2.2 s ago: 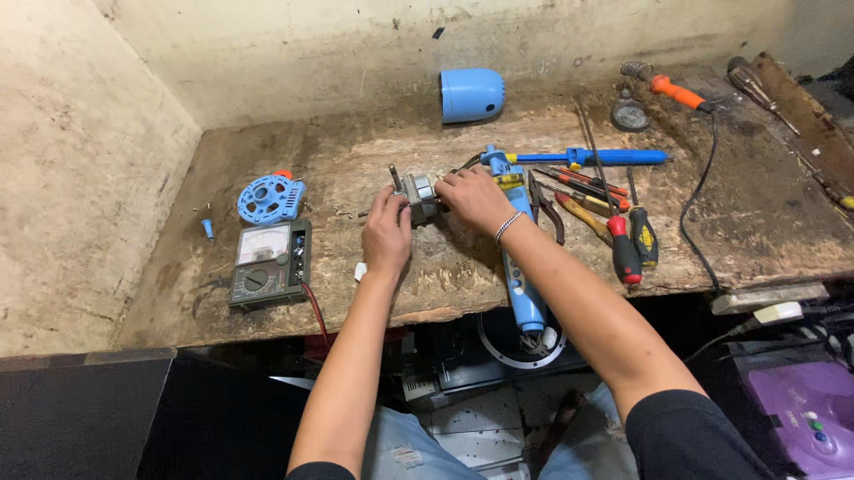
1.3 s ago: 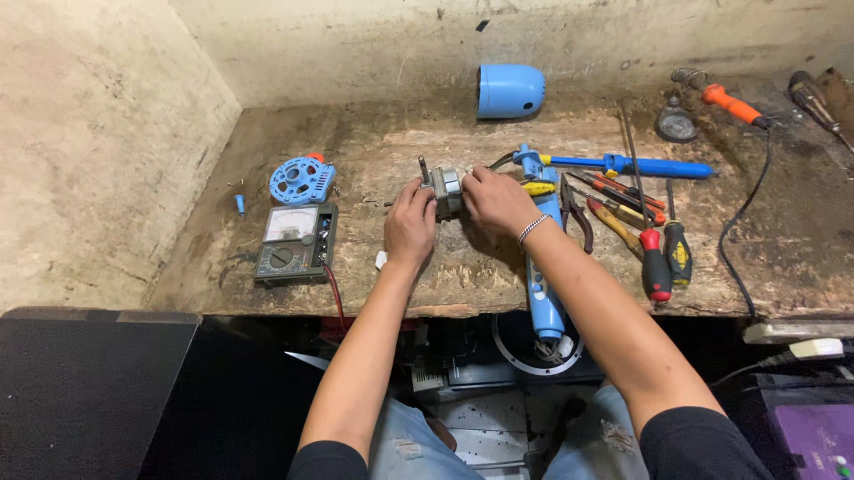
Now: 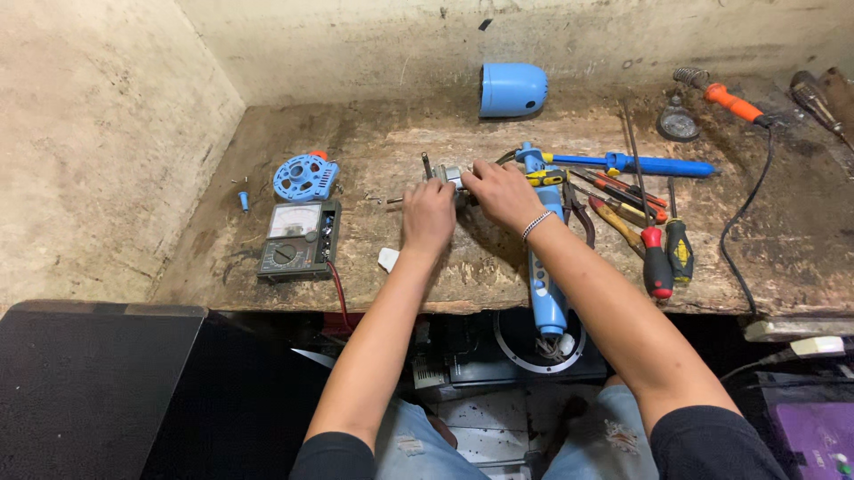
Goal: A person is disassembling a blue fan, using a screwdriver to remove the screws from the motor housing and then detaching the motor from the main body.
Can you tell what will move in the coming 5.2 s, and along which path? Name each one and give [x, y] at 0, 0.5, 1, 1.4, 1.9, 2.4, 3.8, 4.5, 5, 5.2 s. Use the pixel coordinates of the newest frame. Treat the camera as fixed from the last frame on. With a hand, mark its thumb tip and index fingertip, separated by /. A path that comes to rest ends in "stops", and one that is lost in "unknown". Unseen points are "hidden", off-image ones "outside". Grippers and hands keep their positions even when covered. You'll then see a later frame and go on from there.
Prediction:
yellow-handled screwdriver: [536, 177] [558, 180] [522, 193] [494, 203] [516, 170] [488, 178] [545, 167] [540, 161] stops
left hand: [455, 198]/[455, 192] [459, 184]/[459, 182] [372, 208]/[371, 209] [398, 180]/[391, 168] [464, 206]/[444, 169] stops
right hand: [473, 187]/[471, 181] [491, 177]/[491, 174] [492, 147]/[493, 142] [486, 191]/[486, 189] [493, 169]/[496, 166] [487, 179]/[483, 180] [488, 173]/[490, 173] [487, 175]/[482, 163] stops

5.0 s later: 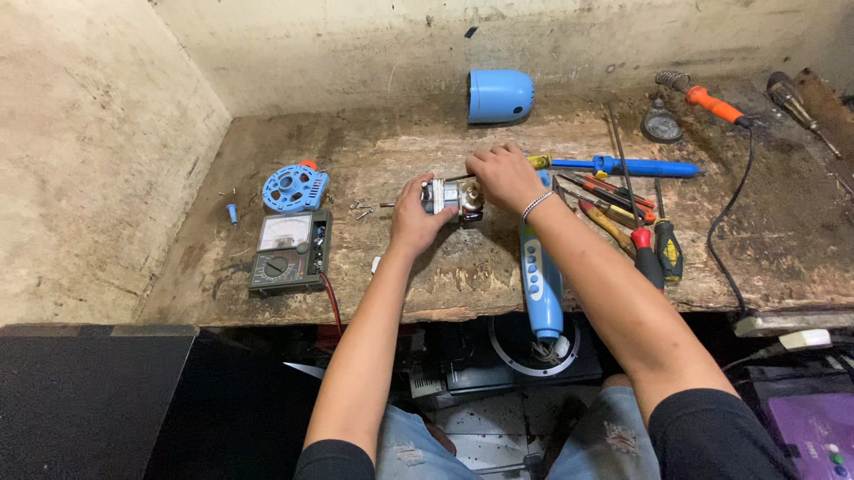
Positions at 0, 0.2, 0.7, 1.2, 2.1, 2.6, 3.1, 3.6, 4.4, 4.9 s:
yellow-handled screwdriver: [530, 163] [527, 163] [528, 163] [528, 164] [530, 162] [532, 164] [529, 158] [532, 151] [532, 161] [487, 213]
left hand: [454, 215]/[431, 178] [454, 213]/[430, 178] [454, 214]/[430, 179] [454, 214]/[430, 179] [452, 214]/[428, 180] [420, 186]/[429, 177] [424, 179]/[425, 175] [398, 153]/[398, 154] [441, 184]/[438, 183] [356, 216]/[354, 213]
right hand: [479, 175]/[477, 172] [476, 177]/[471, 169] [476, 178]/[473, 171] [476, 176]/[471, 168] [476, 179]/[473, 174] [482, 179]/[473, 175] [480, 174]/[470, 170] [482, 165]/[475, 163] [473, 174]/[469, 169] [479, 194]/[488, 184]

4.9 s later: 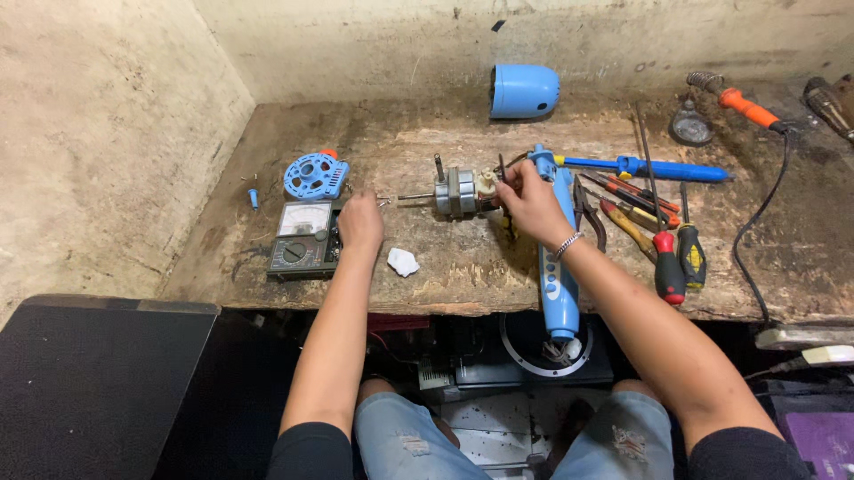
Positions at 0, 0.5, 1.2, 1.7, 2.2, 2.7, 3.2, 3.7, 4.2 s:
yellow-handled screwdriver: [507, 211] [503, 214] [516, 195] [508, 198] [504, 197] [500, 192] [498, 194] [559, 190] [556, 195]
left hand: [374, 207]/[372, 204] [474, 192]/[441, 185] [455, 175]/[446, 178] [444, 177]/[446, 176] [444, 179]/[446, 175] [446, 198]/[445, 194] [450, 204]/[451, 198] stops
right hand: [500, 191]/[509, 181] [508, 222]/[507, 194] [520, 200]/[514, 195] [512, 204]/[507, 199] [505, 198]/[501, 196] [504, 194]/[510, 191] [502, 199]/[504, 189] [498, 199]/[498, 185] [492, 200]/[495, 188]

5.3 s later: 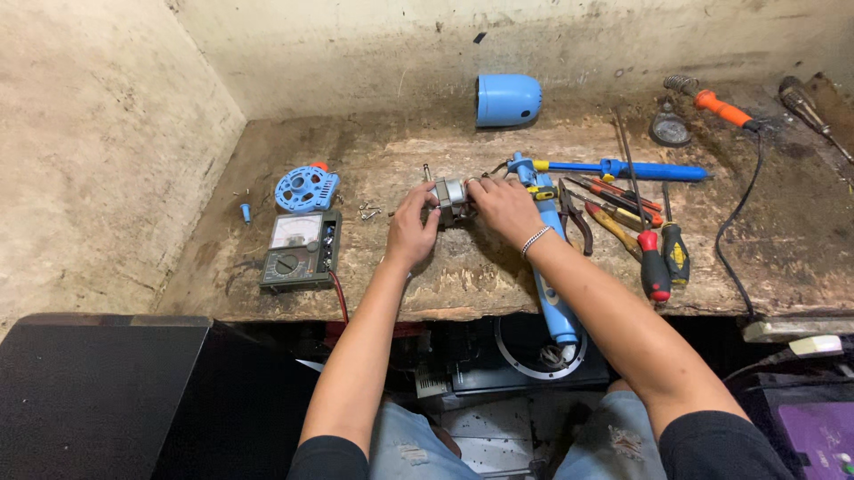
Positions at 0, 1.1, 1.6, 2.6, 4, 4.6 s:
silver fan motor: [451, 199] [454, 194] [463, 196] [450, 200] [459, 215] [450, 219]
yellow-handled screwdriver: [535, 193] [541, 190] [558, 198] [584, 191] [578, 192] [573, 193]
left hand: [436, 212]/[435, 205] [456, 205]/[457, 199] [460, 198]/[458, 196] [401, 194]/[399, 193] [474, 191]/[455, 209] [456, 192]/[445, 207]
right hand: [473, 204]/[477, 193] [476, 196]/[478, 195] [491, 189]/[490, 187] [574, 177]/[586, 169] [570, 192]/[573, 184] [568, 196]/[573, 183]

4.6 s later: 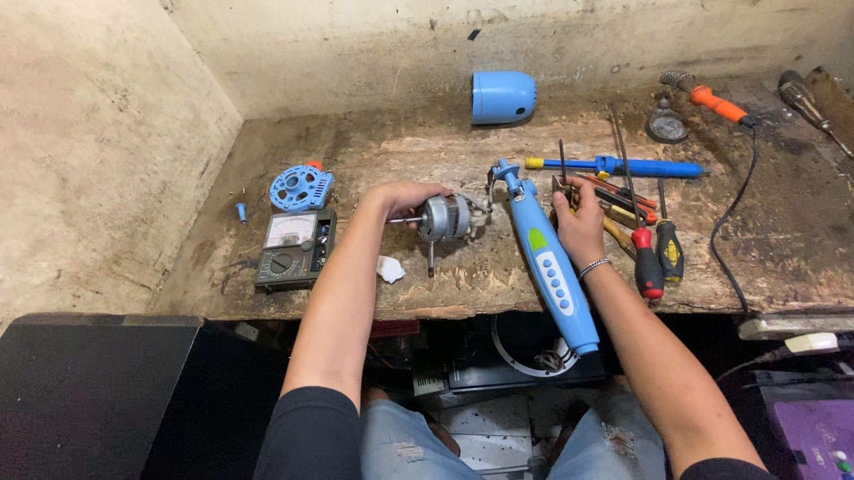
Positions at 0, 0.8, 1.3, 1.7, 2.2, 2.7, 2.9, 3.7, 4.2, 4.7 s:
yellow-handled screwdriver: [568, 191] [555, 202] [547, 209] stops
left hand: [451, 190]/[441, 205] [458, 236]/[436, 199] [442, 243]/[426, 181] [433, 242]/[418, 202] [439, 243]/[429, 199] [445, 246]/[434, 203] [444, 247]/[433, 205] [442, 248]/[436, 203] [446, 246]/[440, 202] [452, 246]/[444, 202]
right hand: [564, 194]/[569, 181] [536, 184]/[543, 156] [446, 246]/[434, 192] [446, 241]/[429, 191] [452, 241]/[441, 192] [453, 243]/[446, 200] [454, 241]/[444, 198] [456, 240]/[453, 201] stops

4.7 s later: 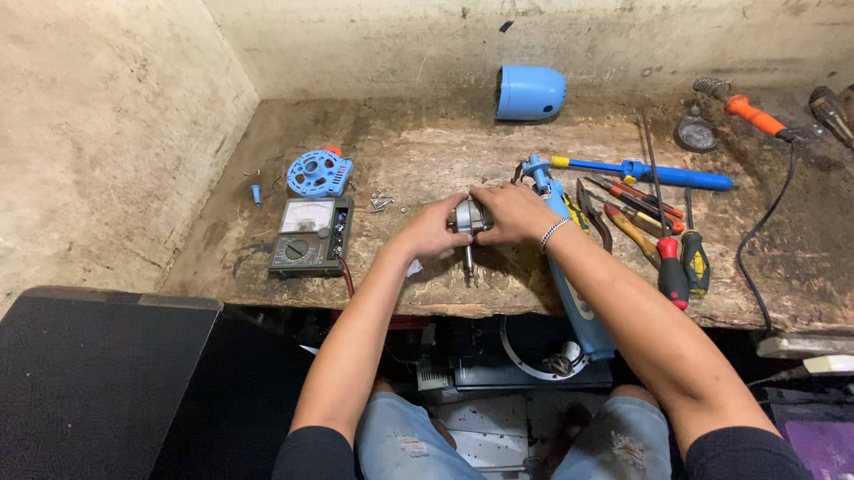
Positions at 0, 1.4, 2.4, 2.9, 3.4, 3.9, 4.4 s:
silver fan motor: [468, 216] [487, 226] [472, 222] [468, 222] [468, 224] [469, 224] [481, 231]
left hand: [474, 246]/[468, 201] [471, 252]/[487, 202] [474, 260]/[469, 191] [472, 259]/[468, 201] [476, 259]/[465, 207] [477, 256]/[465, 205] [472, 263]/[477, 206]
right hand: [479, 240]/[474, 194] [524, 193]/[509, 185] [477, 253]/[472, 196] [475, 250]/[472, 204] [479, 247]/[477, 207] [478, 249]/[473, 202] [503, 235]/[497, 202]

